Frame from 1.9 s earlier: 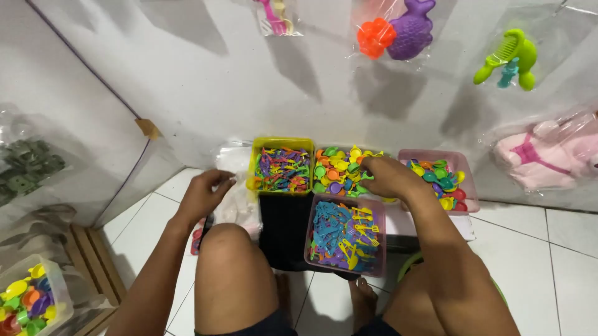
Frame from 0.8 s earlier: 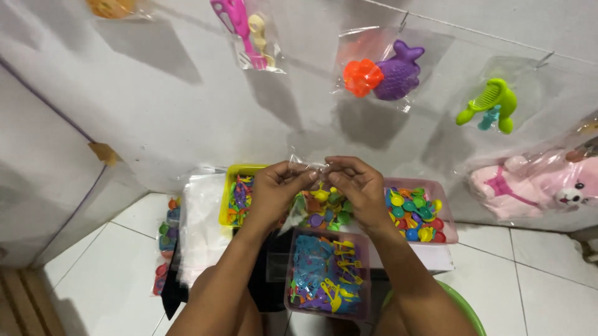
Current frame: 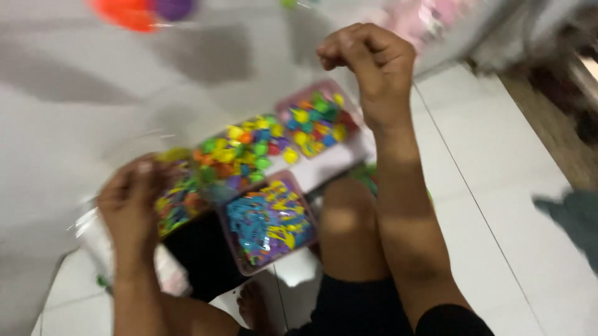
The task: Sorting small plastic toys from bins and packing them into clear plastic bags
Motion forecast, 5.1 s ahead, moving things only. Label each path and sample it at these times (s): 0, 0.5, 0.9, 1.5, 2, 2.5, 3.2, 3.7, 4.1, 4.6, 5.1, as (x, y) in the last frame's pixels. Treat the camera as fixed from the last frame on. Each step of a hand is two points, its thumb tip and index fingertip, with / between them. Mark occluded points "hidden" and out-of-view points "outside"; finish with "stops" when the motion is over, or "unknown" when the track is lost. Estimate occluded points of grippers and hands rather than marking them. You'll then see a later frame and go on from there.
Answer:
clear plastic bag: (173, 173) (183, 167) (218, 159) (225, 165) (225, 171) (200, 172) (205, 165) (193, 180) (198, 181) (172, 188) (168, 195)
blue toy stove with pink burners: hidden (352, 199) (349, 199) (377, 172) (239, 81) (192, 112) (189, 107) (192, 129) (188, 149) (159, 156) (152, 165)
left hand: (146, 167)/(150, 158) (159, 166)/(166, 159) (186, 157)/(192, 152) (199, 164)/(202, 156) (207, 160)/(214, 153) (190, 175)/(196, 167) (197, 171)/(185, 153) (174, 176)/(153, 150) (191, 171)/(181, 154) (178, 179)/(165, 169) (172, 186)/(158, 188)
right hand: (347, 41)/(333, 49) (389, 194)/(387, 194) (346, 215)/(349, 209) (386, 179)/(388, 169) (263, 88)/(266, 73) (201, 101)/(204, 80) (206, 112)/(209, 92) (202, 133)/(199, 107) (201, 153)/(190, 123) (167, 167)/(155, 143) (161, 180)/(157, 173)

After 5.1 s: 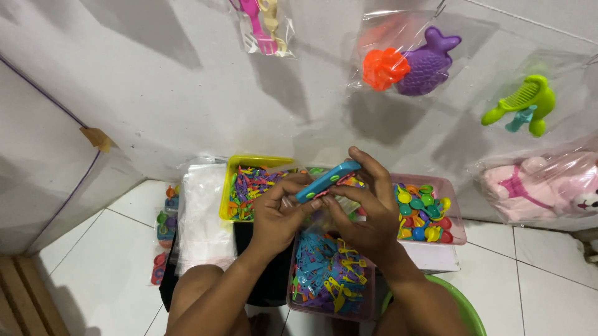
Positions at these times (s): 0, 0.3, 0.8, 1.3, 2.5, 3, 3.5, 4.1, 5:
right hand: (324, 194)/(331, 190) (327, 192)/(331, 189) (330, 193)/(336, 195) (331, 190)/(332, 194) (329, 186)/(332, 189) (326, 187)/(325, 190) (330, 191)/(359, 186) (326, 195)/(341, 193) (333, 200)/(366, 186)

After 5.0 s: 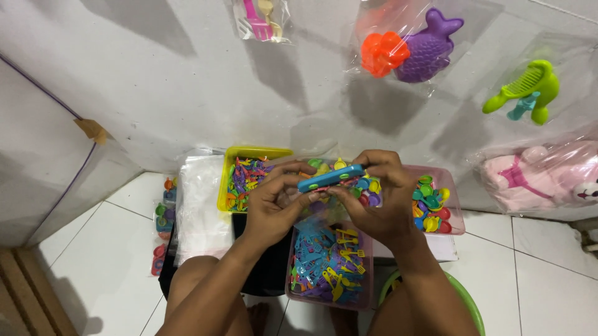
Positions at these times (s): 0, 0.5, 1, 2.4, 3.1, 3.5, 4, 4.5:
clear plastic bag: (320, 203) (317, 206) (315, 210) (314, 209) (312, 212) stops
blue toy stove with pink burners: (332, 178) (333, 188) (331, 195) (321, 203) (318, 201) stops
left hand: (319, 193)/(316, 181) (316, 195)/(314, 187) (313, 199)/(312, 190) (307, 209)/(309, 205) (306, 203)/(308, 199) (305, 202)/(308, 197) (306, 206)/(307, 199) (308, 206)/(304, 202)
right hand: (331, 191)/(364, 177) (335, 195)/(348, 174) (330, 195)/(347, 197) (323, 206)/(333, 213) (323, 204)/(331, 208) (321, 202)/(331, 204) (321, 202)/(333, 210) (318, 204)/(330, 210)

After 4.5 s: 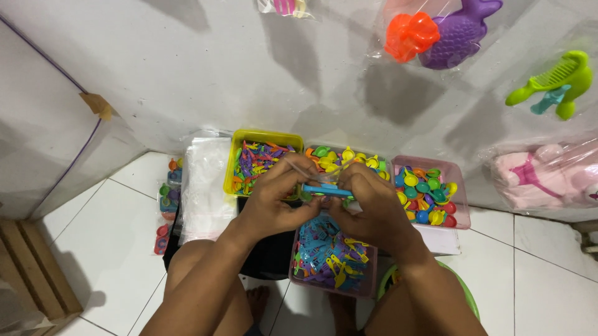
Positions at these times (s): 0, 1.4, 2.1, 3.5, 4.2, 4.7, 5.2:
blue toy stove with pink burners: (330, 190) (330, 193) (325, 195) (327, 200) (333, 176) (337, 185) (336, 185)
left hand: (322, 194)/(318, 189) (320, 196)/(318, 191) (320, 199)/(318, 194) (319, 208)/(316, 198) (325, 200)/(320, 184) stops
right hand: (332, 191)/(345, 198) (328, 197)/(341, 198) (328, 196)/(342, 204) (327, 203)/(342, 209) (330, 188)/(331, 182) (331, 192)/(331, 195) (331, 194)/(331, 197)

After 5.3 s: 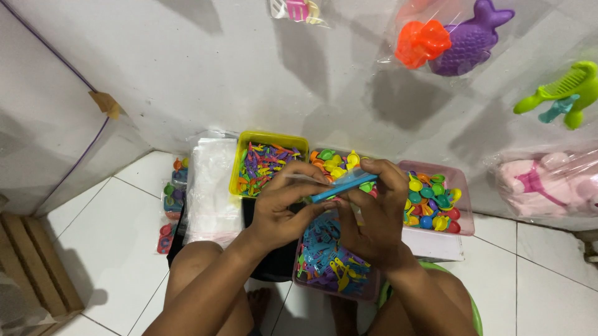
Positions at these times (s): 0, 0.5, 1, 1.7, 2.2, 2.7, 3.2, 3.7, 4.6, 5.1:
clear plastic bag: (325, 205) (325, 205) (327, 205) (327, 205) (328, 204) (321, 206) (314, 198) (310, 195) (308, 194) (318, 198)
blue toy stove with pink burners: (344, 186) (341, 181) (344, 185) (347, 190) (351, 179) (340, 174) (350, 185) (335, 195) (328, 197) (328, 209)
left hand: (333, 203)/(332, 191) (327, 199)/(327, 188) (331, 204)/(330, 190) (330, 204)/(331, 194) (335, 195)/(332, 176) (328, 178)/(319, 194) (340, 211)/(326, 171) (343, 220)/(320, 169) (333, 222)/(312, 174) (332, 235)/(317, 184)
right hand: (338, 195)/(340, 196) (342, 188)/(346, 190) (339, 194)/(371, 198) (341, 198)/(370, 171) (347, 190)/(372, 165) (333, 192)/(337, 159) (348, 182)/(348, 178) (328, 214)/(336, 192) (340, 226)/(336, 209) (342, 228)/(342, 218)

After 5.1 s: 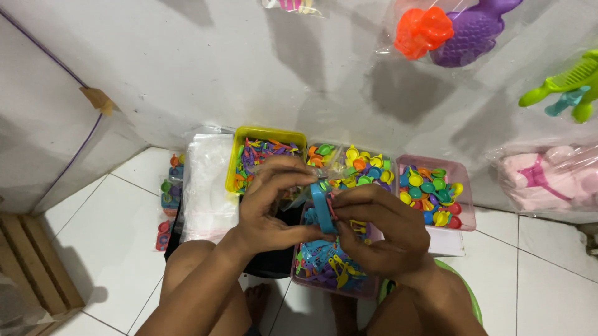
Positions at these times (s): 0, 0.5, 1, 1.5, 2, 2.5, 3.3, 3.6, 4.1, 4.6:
clear plastic bag: (313, 196) (327, 228) (314, 243) (324, 209) (324, 211) (324, 213) stops
blue toy stove with pink burners: (323, 207) (318, 223) (314, 217) (329, 185) (319, 191) stops
left hand: (328, 233)/(312, 182) (316, 199)/(329, 208) (322, 191)/(325, 226) (320, 196)/(336, 177) (328, 198)/(335, 186) (324, 197)/(334, 188) (325, 201)/(333, 197) (326, 202)/(333, 197) (328, 197)/(334, 199) (330, 197)/(337, 191)
right hand: (338, 227)/(337, 216) (339, 225)/(334, 217) (339, 216)/(341, 205) (349, 188)/(360, 189) (340, 186)/(343, 184) (340, 185)/(339, 187) (338, 193)/(343, 185) (340, 190)/(339, 192) (339, 188)/(343, 180) (338, 185)/(342, 186)

